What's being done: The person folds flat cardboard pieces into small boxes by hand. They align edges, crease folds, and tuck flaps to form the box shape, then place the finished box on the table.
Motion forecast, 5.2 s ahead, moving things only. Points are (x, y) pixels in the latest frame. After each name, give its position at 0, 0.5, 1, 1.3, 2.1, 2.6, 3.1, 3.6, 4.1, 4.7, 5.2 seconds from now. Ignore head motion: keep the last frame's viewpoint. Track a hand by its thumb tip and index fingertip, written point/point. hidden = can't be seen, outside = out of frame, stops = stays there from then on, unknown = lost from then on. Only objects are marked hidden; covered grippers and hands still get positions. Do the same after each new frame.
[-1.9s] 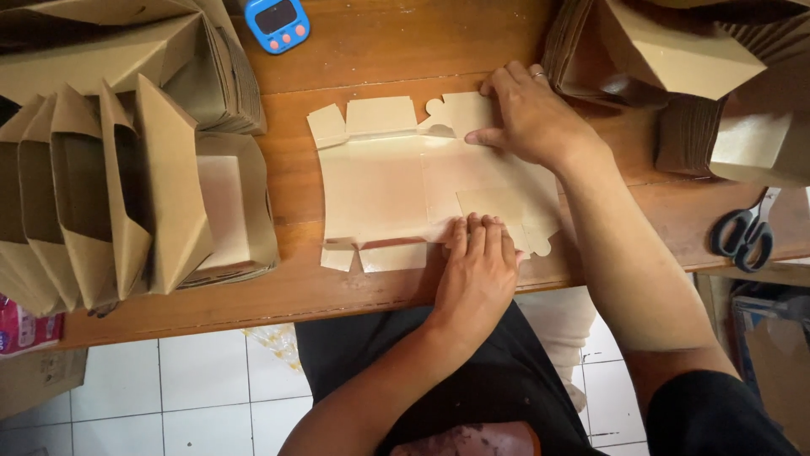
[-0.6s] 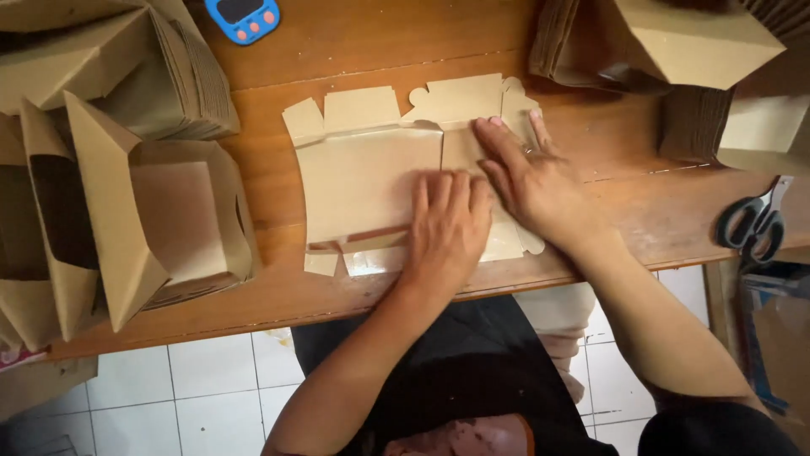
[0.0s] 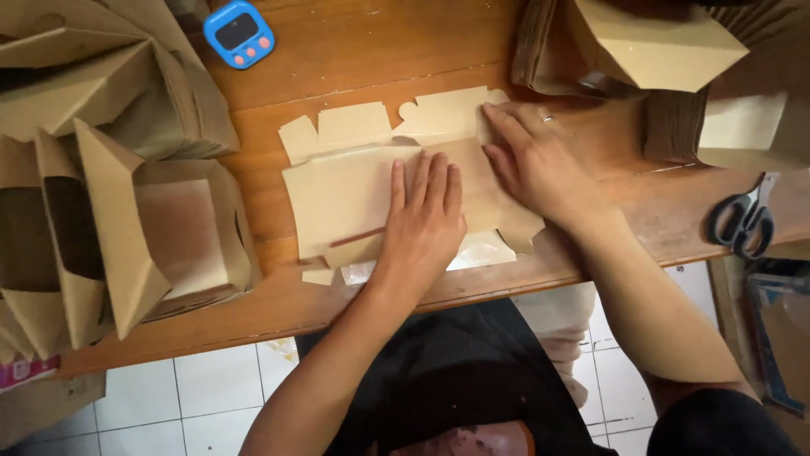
brown die-cut cardboard box with lid: (399, 196) (394, 185) (392, 185) (393, 187) (406, 184) (404, 183) (402, 183) (401, 183) (396, 184) (383, 174) (388, 160)
left hand: (455, 205)/(454, 168) (450, 203)/(444, 176) (454, 202)/(451, 167) (457, 196)/(454, 169) (446, 253)/(453, 247) (444, 265)/(450, 252) (449, 256)/(447, 253) (453, 245)/(469, 209) (467, 231)/(474, 187) (458, 231)/(454, 217) (471, 176)/(454, 165)
right hand: (485, 147)/(483, 108) (496, 159)/(485, 120) (492, 161)/(488, 156) (478, 185)/(484, 159) (467, 272)/(460, 259) (464, 251)/(473, 249) (479, 256)/(492, 206) (483, 257)/(484, 203) (501, 158)/(515, 98) (477, 169)/(484, 162) (491, 163)/(485, 155)

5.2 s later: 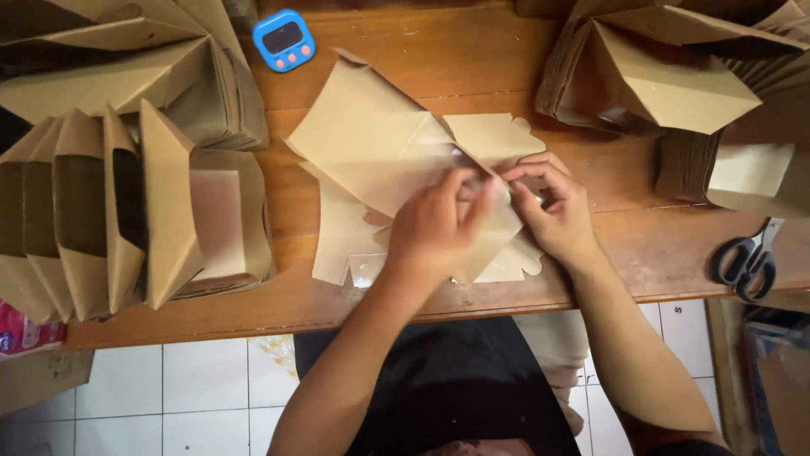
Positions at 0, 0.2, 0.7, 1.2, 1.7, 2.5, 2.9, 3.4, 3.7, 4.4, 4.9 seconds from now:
brown die-cut cardboard box with lid: (411, 171) (415, 181) (428, 180) (426, 176) (428, 166) (426, 156) (436, 186) (424, 188) (439, 188) (442, 176) (435, 176)
left hand: (491, 193)/(474, 182) (484, 303)/(491, 252) (393, 268)/(400, 256) (411, 265)/(412, 246) (416, 214)/(411, 185) (379, 242)/(396, 200) (351, 264)/(374, 226) (377, 258)/(381, 258) (393, 265)/(396, 238) (398, 232)/(374, 240) (408, 214)/(397, 165)
right hand: (509, 183)/(505, 175) (491, 215)/(504, 186) (506, 219)/(514, 200) (480, 259)/(477, 242) (469, 209)/(469, 178) (475, 232)/(476, 175) (495, 262)/(501, 254) (503, 300)/(488, 225) (498, 252)/(483, 222) (483, 222)/(498, 216) (465, 210)/(528, 143)

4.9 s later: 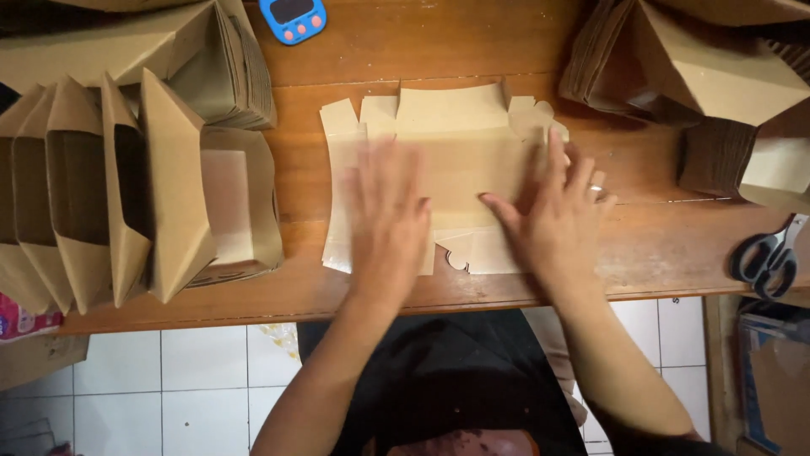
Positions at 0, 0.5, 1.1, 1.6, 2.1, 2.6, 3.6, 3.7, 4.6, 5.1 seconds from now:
brown die-cut cardboard box with lid: (456, 162) (456, 164) (463, 219) (467, 214) (469, 163) (468, 156) (460, 213) (464, 220) (455, 223) (454, 241)
left hand: (425, 201)/(418, 150) (433, 218)/(374, 165) (380, 248)/(413, 240) (378, 257)/(424, 235) (433, 219)/(402, 226) (461, 210)/(378, 148) (383, 200)/(359, 162) (393, 199)/(355, 154) (402, 137)/(398, 87) (390, 161)/(411, 128)
right hand: (484, 198)/(556, 129) (505, 216)/(558, 148) (547, 278)/(551, 251) (540, 238)/(516, 224) (521, 214)/(535, 217) (481, 209)/(575, 133) (575, 178)/(565, 163) (564, 180)/(580, 148) (496, 126)/(495, 83) (495, 146)/(492, 107)

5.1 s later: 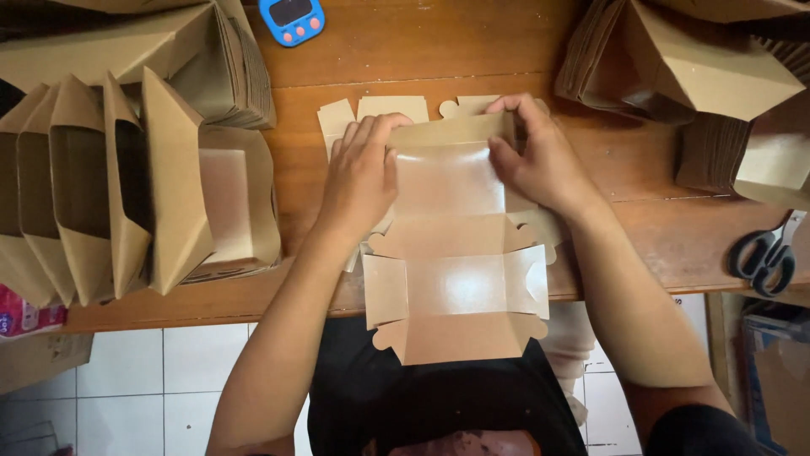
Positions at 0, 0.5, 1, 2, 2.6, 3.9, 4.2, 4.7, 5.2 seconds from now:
brown die-cut cardboard box with lid: (452, 238) (448, 250) (447, 250) (435, 206) (469, 171) (434, 183) (440, 179) (436, 179) (395, 190)
left hand: (388, 160)/(409, 127) (399, 191)/(406, 171) (453, 206)/(438, 162) (500, 273)/(480, 236) (454, 246)/(453, 236) (452, 243)/(443, 236) (451, 245)/(446, 235) (455, 252)/(456, 229) (448, 233)/(442, 204)
right hand: (492, 144)/(487, 106) (494, 165)/(486, 168) (461, 198)/(449, 159) (556, 156)/(569, 149) (552, 228)/(567, 218) (474, 250)/(465, 239) (473, 253)/(466, 245) (484, 268)/(472, 256) (464, 244)/(458, 213)

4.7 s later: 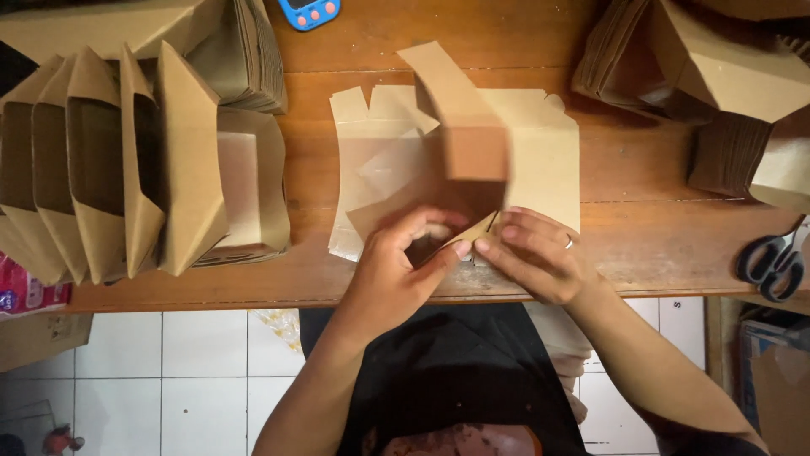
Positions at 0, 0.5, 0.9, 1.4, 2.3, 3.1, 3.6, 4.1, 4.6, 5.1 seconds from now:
brown die-cut cardboard box with lid: (449, 171) (409, 181) (409, 226) (437, 191) (415, 216) (437, 183) (449, 201) (449, 203) (439, 214) (437, 254)
left hand: (467, 245)/(468, 222) (460, 226)/(455, 196) (464, 242)/(458, 203) (499, 260)/(485, 202) (494, 256)/(484, 223) (478, 233)/(471, 228) (496, 246)/(490, 246) (508, 248)/(496, 239) (507, 262)/(502, 241) (508, 277)/(496, 237)
right hand: (493, 263)/(482, 251) (476, 237)/(471, 206) (513, 283)/(512, 241) (521, 291)/(537, 260) (506, 253)/(509, 240) (534, 229)/(534, 214) (537, 246)/(540, 230) (532, 238)/(531, 233) (536, 251)/(533, 248) (546, 264)/(541, 259)

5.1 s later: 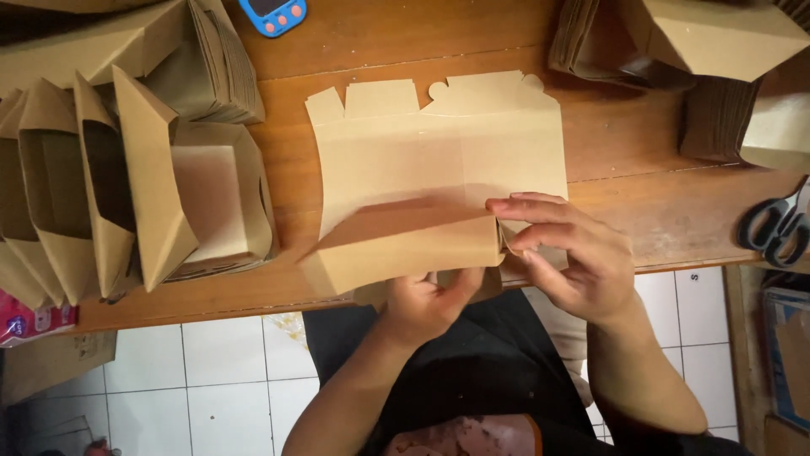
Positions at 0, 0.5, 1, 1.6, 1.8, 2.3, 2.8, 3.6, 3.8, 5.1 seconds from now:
brown die-cut cardboard box with lid: (411, 247) (405, 240) (409, 194) (475, 203) (472, 221) (372, 186) (401, 181) (425, 202) (392, 191) (382, 186)
left hand: (486, 264)/(470, 225) (480, 264)/(481, 233) (473, 257)/(473, 229) (441, 277)/(455, 264) (403, 238)/(347, 206) (305, 218)/(293, 212) (372, 310)/(376, 331) (430, 258)/(431, 269) (427, 212)/(408, 232) (405, 214)/(408, 226)
right hand: (518, 249)/(513, 244) (503, 248)/(505, 245) (470, 243)/(493, 225) (586, 154)/(595, 157) (576, 145)/(594, 138) (412, 315)/(403, 272) (476, 254)/(485, 245) (487, 244)/(494, 231) (481, 235)/(490, 219) (457, 249)/(446, 229)

